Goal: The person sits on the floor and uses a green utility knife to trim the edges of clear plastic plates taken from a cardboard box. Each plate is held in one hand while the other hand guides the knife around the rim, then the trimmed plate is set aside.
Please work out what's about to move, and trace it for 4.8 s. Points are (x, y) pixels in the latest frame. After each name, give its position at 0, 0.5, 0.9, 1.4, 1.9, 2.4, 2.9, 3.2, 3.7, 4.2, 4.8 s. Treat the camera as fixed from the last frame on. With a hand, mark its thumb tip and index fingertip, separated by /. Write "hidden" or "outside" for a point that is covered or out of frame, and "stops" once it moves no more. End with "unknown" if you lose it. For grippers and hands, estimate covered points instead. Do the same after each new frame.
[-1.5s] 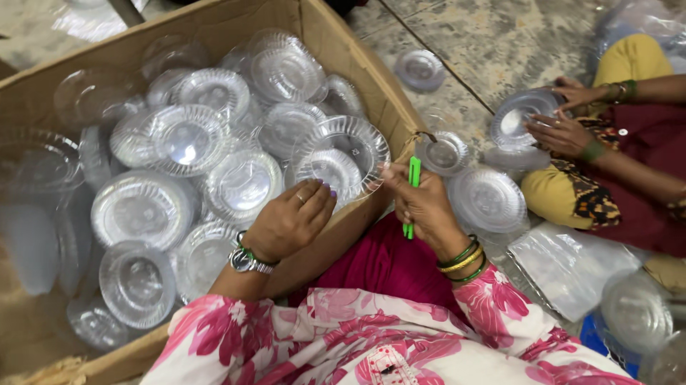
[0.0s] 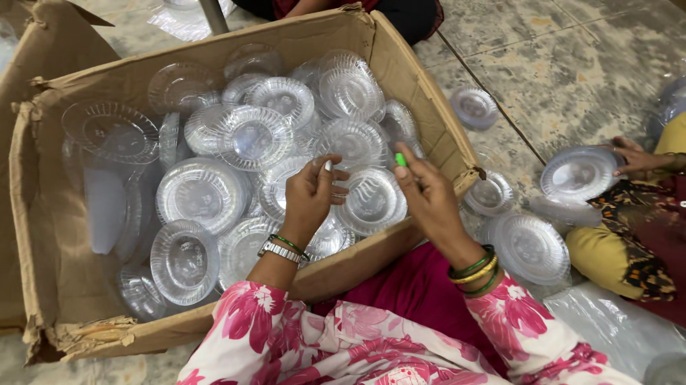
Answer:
green utility knife: (402, 163) (360, 171) (365, 167) (372, 159) (413, 166) (612, 243) (577, 234) (494, 207) (445, 207) (459, 206) (458, 213)
clear plastic plate: (359, 171) (349, 173) (354, 170) (359, 163) (373, 178) (557, 225) (545, 247) stops
clear plastic plate: hidden hidden hidden hidden hidden hidden (311, 182) (365, 155) (384, 163) (394, 197) (389, 202)
left hand: (328, 165)/(339, 159) (342, 179)/(345, 170) (343, 181)/(346, 175) (342, 179)/(348, 171) (333, 173)/(346, 174) (308, 211)/(284, 202) (322, 207)/(315, 207) (325, 168)/(331, 163) (328, 168)/(338, 167) (335, 188)/(347, 163) (336, 187)/(342, 158)
right hand: (396, 173)/(398, 147) (358, 181)/(359, 159) (368, 174)/(370, 168) (374, 170)/(375, 155) (393, 173)/(394, 171) (589, 238)/(585, 238) (558, 232)/(567, 234) (477, 207)/(475, 201) (431, 184)/(418, 173) (437, 195)/(438, 174) (435, 199)/(428, 195)

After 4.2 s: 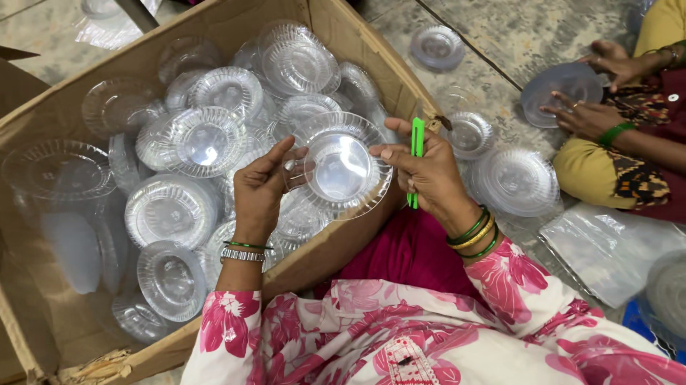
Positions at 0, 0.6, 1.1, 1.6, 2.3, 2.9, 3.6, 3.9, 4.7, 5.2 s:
green utility knife: (415, 158) (416, 165) (555, 159) (569, 165) (412, 134) (409, 135) (443, 135) (470, 132) (440, 118) (427, 111)
clear plastic plate: (340, 166) (337, 172) (484, 130) (516, 170) (516, 170) (516, 170) (516, 170) (516, 170) hidden hidden
clear plastic plate: hidden hidden hidden hidden (322, 135) (333, 125) (360, 107) (391, 103) hidden hidden
clear plastic plate: hidden hidden hidden hidden hidden hidden hidden hidden (294, 120) (344, 111)
left hand: (286, 170)/(292, 141) (287, 169)/(285, 137) (288, 209)/(303, 187) (302, 201)/(312, 196) (295, 171)/(304, 167) (291, 156)/(292, 140) (292, 200)/(274, 193) (289, 196)/(276, 191) (312, 150)/(308, 143) (335, 167)/(337, 153)
right hand: (389, 153)/(387, 130) (389, 156)/(383, 154) (533, 150)/(535, 144) (558, 164)/(561, 165) (394, 137)/(396, 153) (386, 125)/(379, 123) (421, 115)/(414, 112) (450, 113)/(446, 108) unknown

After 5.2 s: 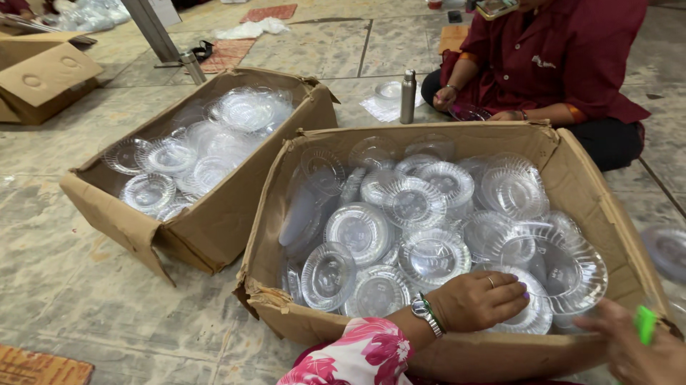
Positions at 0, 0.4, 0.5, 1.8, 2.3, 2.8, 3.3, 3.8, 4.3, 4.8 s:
green utility knife: (645, 326) (625, 337) (634, 343) hidden (675, 380) (632, 352) outside outside outside (637, 358)
clear plastic plate: (552, 267) (571, 271) (573, 280) outside hidden hidden hidden hidden hidden hidden
clear plastic plate: hidden hidden hidden (465, 247) (553, 270) (571, 269) (623, 295) outside stops
clear plastic plate: hidden hidden hidden hidden hidden hidden hidden (476, 278) (510, 247) (540, 297)
left hand: (511, 306)/(522, 297) (501, 278)/(508, 261) (477, 259)/(472, 243) (481, 268)/(475, 268) (509, 304)/(527, 295) (500, 285)/(511, 260) (449, 311)/(470, 296) (468, 283)/(476, 284) (468, 255)/(474, 254) (488, 285)/(506, 281)
right hand: (590, 305)/(590, 306) (595, 304)/(594, 297) (604, 312)/(608, 314) (680, 345)/(685, 340) (648, 342)/(631, 334) (601, 320)/(603, 311) (664, 351)/(673, 342) outside (655, 356)/(653, 350) (615, 324)/(598, 313)

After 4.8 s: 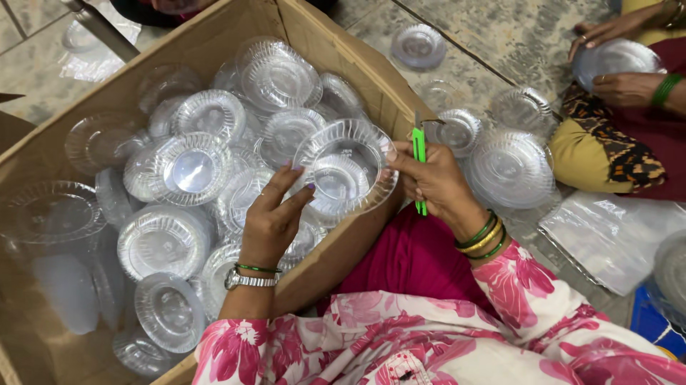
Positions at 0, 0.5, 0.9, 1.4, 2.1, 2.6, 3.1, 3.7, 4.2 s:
green utility knife: (419, 166) (513, 162) (567, 157) (471, 139) (413, 154) (556, 160) (507, 140) (417, 158) (528, 162)
clear plastic plate: (345, 169) (448, 131) (512, 167) (512, 167) (512, 167) hidden hidden hidden hidden
clear plastic plate: hidden hidden hidden (290, 186) (323, 145) (487, 129) (500, 171) (500, 171) hidden
clear plastic plate: hidden hidden hidden hidden hidden hidden (299, 180) (337, 150) (464, 117)
left hand: (299, 197)/(307, 184) (298, 233)/(312, 210) (290, 219)/(300, 209) (281, 207)/(294, 196) (292, 195)/(310, 177) (297, 217)/(315, 209) (291, 198)/(298, 187) (297, 195)/(306, 175) (304, 215)/(309, 215)
right hand: (394, 152)/(384, 150) (492, 149)/(489, 142) (552, 158)/(561, 166) (448, 144)/(446, 141) (385, 148)/(382, 141) (529, 150)/(526, 148) (479, 145)/(478, 139) (387, 155)/(387, 140) (503, 145)/(509, 135)

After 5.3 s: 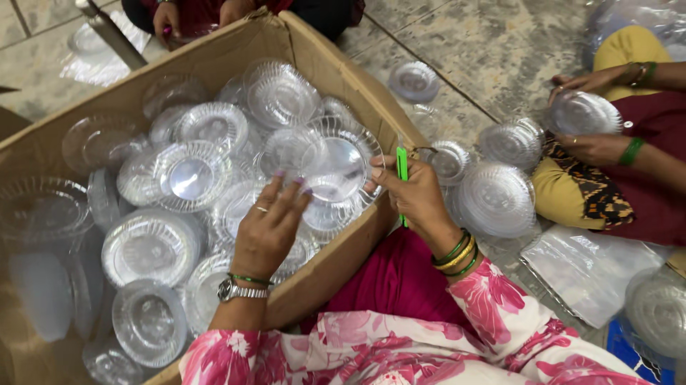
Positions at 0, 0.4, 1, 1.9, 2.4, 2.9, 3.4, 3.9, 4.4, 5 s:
green utility knife: (403, 180) (434, 181) (543, 178) (407, 193) (430, 196) (511, 195) (561, 179) (419, 201) (444, 200) (517, 206)
clear plastic plate: (334, 166) (367, 155) (487, 152) (496, 202) (496, 202) hidden hidden hidden hidden hidden
clear plastic plate: hidden hidden (252, 192) (344, 189) (348, 195) (440, 175) (497, 202) (497, 202) (497, 202) hidden
clear plastic plate: hidden hidden hidden hidden hidden hidden (266, 200) (346, 188) (373, 179) (455, 161)
left hand: (291, 207)/(302, 190) (280, 241)/(261, 225) (269, 201)/(268, 195) (304, 230)/(310, 216) (282, 212)/(273, 199) (266, 226)/(267, 225) (284, 201)/(282, 193) (323, 243)/(332, 226) (276, 234)/(270, 218) (271, 222)/(269, 227)
right hand: (377, 170)/(373, 163) (411, 165)/(407, 158) (513, 176)/(515, 175) (396, 166)/(375, 176) (406, 186)/(398, 177) (488, 182)/(486, 171) (534, 174)/(531, 173) (394, 188)/(387, 186) (420, 184)/(413, 179) (497, 183)/(493, 179)

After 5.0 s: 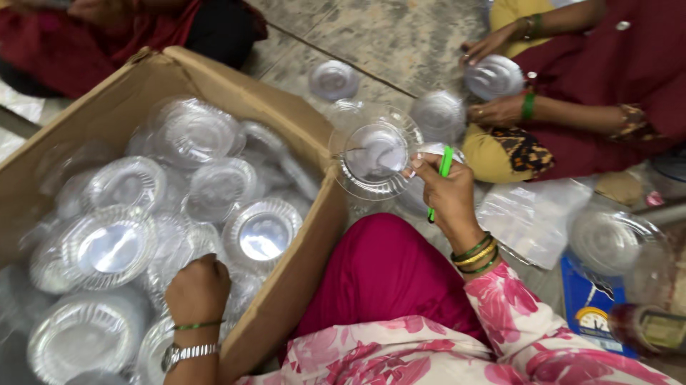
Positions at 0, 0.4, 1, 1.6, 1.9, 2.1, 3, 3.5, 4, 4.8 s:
green utility knife: (442, 179) (467, 154) (337, 214) (359, 206) (377, 203) (394, 201) (405, 198) (333, 225) (338, 223) (388, 213)
clear plastic plate: (375, 151) (432, 178) (432, 178) (432, 178) (432, 178) (432, 178) hidden hidden hidden hidden
clear plastic plate: hidden (212, 215) (274, 222) (280, 209) (300, 199) (319, 191) (432, 179) stops
clear plastic plate: hidden hidden hidden hidden hidden hidden (221, 218) (262, 228) (267, 239) (316, 210)
left hand: (214, 263)/(214, 268) (198, 247)/(199, 232) (239, 266)/(241, 251) (214, 251)/(204, 236) (229, 282)/(207, 282) (214, 279)/(206, 280) (187, 247)/(190, 235) (218, 258)/(223, 246) (251, 286)/(258, 271) (221, 287)/(207, 271)
right hand: (418, 162)/(414, 160) (446, 154)/(452, 150) (319, 190)/(305, 201) (331, 206)/(324, 198) (350, 200)/(344, 190) (366, 195)/(361, 185) (385, 189)/(381, 182) (313, 203)/(299, 208) (309, 218)/(305, 208) (360, 218)/(357, 197)

